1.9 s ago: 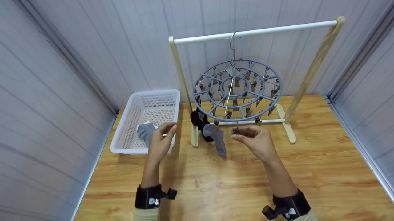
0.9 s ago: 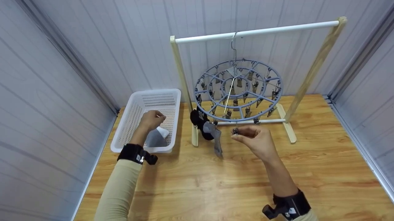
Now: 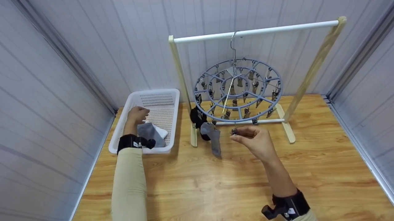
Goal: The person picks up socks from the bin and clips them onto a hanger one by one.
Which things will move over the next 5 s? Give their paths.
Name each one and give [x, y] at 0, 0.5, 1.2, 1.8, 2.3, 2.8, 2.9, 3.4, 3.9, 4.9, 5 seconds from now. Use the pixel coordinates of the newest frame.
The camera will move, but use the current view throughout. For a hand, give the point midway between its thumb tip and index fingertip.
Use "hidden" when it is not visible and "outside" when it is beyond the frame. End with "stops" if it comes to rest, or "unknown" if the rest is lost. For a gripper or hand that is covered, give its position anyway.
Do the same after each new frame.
gray sock: [151, 134] [151, 134] [152, 134] [152, 134] [153, 134] [153, 133] [153, 133] [153, 133] [154, 131] [160, 130] [161, 130]

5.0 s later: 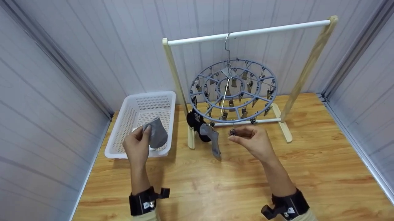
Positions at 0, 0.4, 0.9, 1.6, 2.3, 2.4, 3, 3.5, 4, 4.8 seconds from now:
gray sock: [157, 133] [160, 135] [166, 135] [190, 144] [209, 151] [211, 151] [216, 156] stops
left hand: [148, 125] [152, 129] [160, 130] [182, 133] [206, 140] [208, 140] [214, 143] stops

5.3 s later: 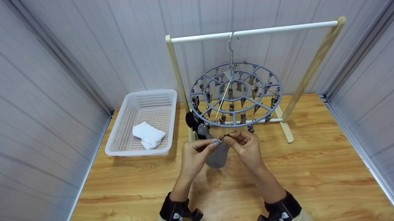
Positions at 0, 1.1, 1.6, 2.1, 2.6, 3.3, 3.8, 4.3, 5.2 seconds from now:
gray sock: [217, 155] [212, 153] [202, 149] [196, 147] [193, 146] [193, 148] [195, 150] [197, 151] [215, 141]
left hand: [215, 141] [209, 139] [198, 135] [189, 133] [185, 132] [185, 133] [190, 135] [193, 137] [190, 135]
right hand: [224, 137] [225, 132] [233, 128] [235, 129] [233, 129] [228, 128] [227, 128] [226, 129] [229, 131]

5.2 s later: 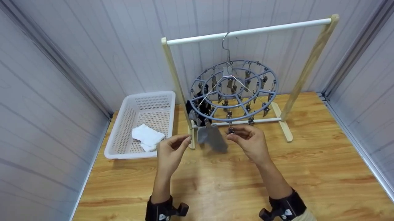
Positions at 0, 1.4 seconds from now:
left hand: [188, 136] [159, 131]

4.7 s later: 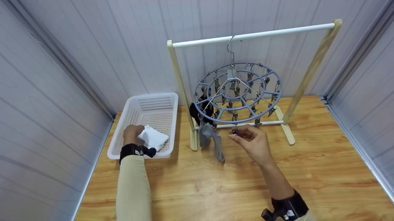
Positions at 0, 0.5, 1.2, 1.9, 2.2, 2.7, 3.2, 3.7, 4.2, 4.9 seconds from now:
white sock: [153, 136] [154, 136] [154, 134] [155, 133] [156, 131] [154, 125] [158, 121] [176, 127] [191, 141] [206, 149]
left hand: [137, 129] [140, 128] [138, 124] [145, 121] [146, 121] [144, 115] [149, 110] [167, 113] [184, 126] [201, 135]

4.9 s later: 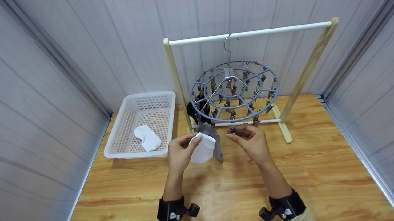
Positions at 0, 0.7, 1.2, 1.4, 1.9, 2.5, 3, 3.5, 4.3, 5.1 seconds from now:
white sock: [203, 149] [209, 151] [212, 152] [213, 152] [216, 153] [218, 154] [220, 155] [218, 155] [213, 155] [201, 150]
left hand: [198, 135] [205, 137] [209, 139] [209, 139] [213, 140] [215, 142] [217, 142] [215, 142] [209, 139] [196, 135]
right hand: [228, 132] [230, 134] [229, 136] [231, 135] [230, 136] [229, 136] [228, 136] [226, 138] [224, 132] [245, 124]

